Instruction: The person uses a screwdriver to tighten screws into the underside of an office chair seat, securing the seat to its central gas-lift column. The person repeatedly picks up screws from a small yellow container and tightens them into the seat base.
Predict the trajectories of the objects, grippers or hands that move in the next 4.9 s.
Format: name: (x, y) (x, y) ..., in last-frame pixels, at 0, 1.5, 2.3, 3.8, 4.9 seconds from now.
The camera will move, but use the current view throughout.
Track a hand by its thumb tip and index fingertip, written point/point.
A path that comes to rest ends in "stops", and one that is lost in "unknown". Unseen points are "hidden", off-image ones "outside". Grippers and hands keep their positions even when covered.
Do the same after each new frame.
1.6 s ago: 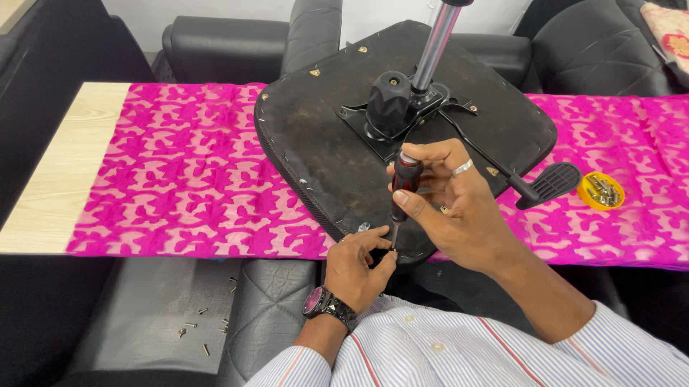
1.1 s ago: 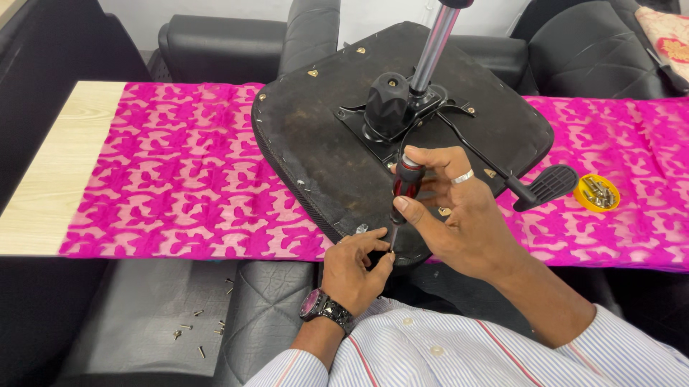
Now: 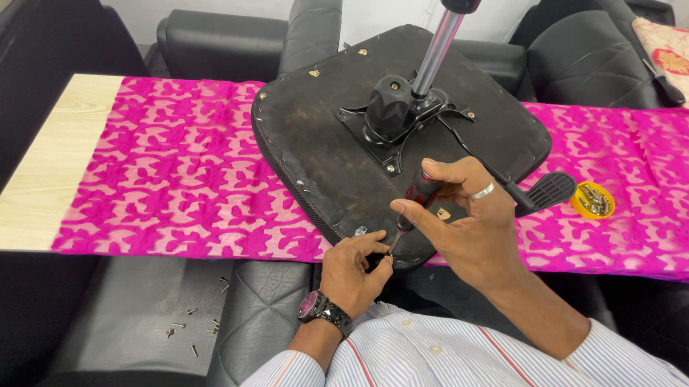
red and black screwdriver: (412, 206) (417, 203) (418, 203) (402, 201) (400, 200)
right hand: (404, 205)/(423, 170) (411, 198)/(434, 161) (411, 199)/(436, 161) (390, 204)/(412, 169) (390, 203)/(409, 168)

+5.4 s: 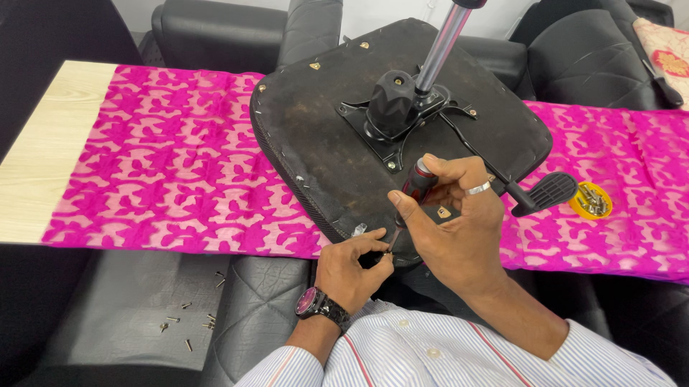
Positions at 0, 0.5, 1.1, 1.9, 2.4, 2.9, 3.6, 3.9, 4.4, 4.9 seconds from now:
red and black screwdriver: (410, 200) (440, 193) (483, 196) (469, 219) (475, 216) (494, 184) (454, 186) stops
left hand: (387, 260)/(385, 247) (387, 258)/(386, 247) (387, 259)/(386, 257) (387, 235)/(388, 231) (438, 241)/(437, 223) (491, 200)/(484, 190) (477, 193)/(458, 210) (476, 196)/(454, 211) (478, 198)/(456, 211) (481, 199)/(459, 210)
right hand: (396, 197)/(426, 167) (440, 173)/(481, 144) (458, 178)/(466, 152) (445, 218)/(452, 205) (451, 215)/(457, 200) (530, 158)/(524, 140) (579, 209)/(590, 204) (578, 210)/(590, 201) (583, 208)/(588, 196) (617, 191)/(622, 195)

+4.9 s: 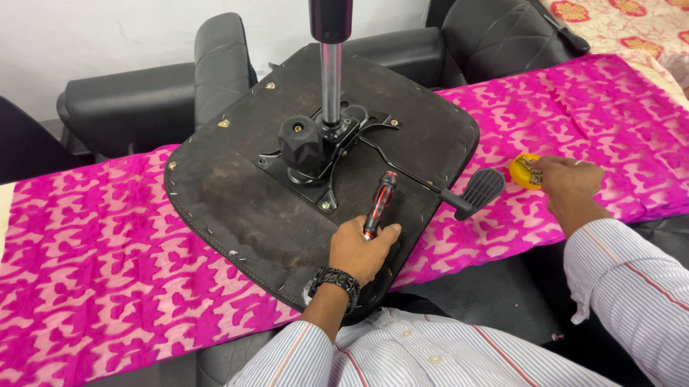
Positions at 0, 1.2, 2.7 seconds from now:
red and black screwdriver: (374, 219) (369, 216) (435, 158)
small metal screw: hidden (462, 123) (384, 237)
right hand: (542, 162)/(549, 163) (476, 120)/(465, 126) (445, 138)/(494, 102)

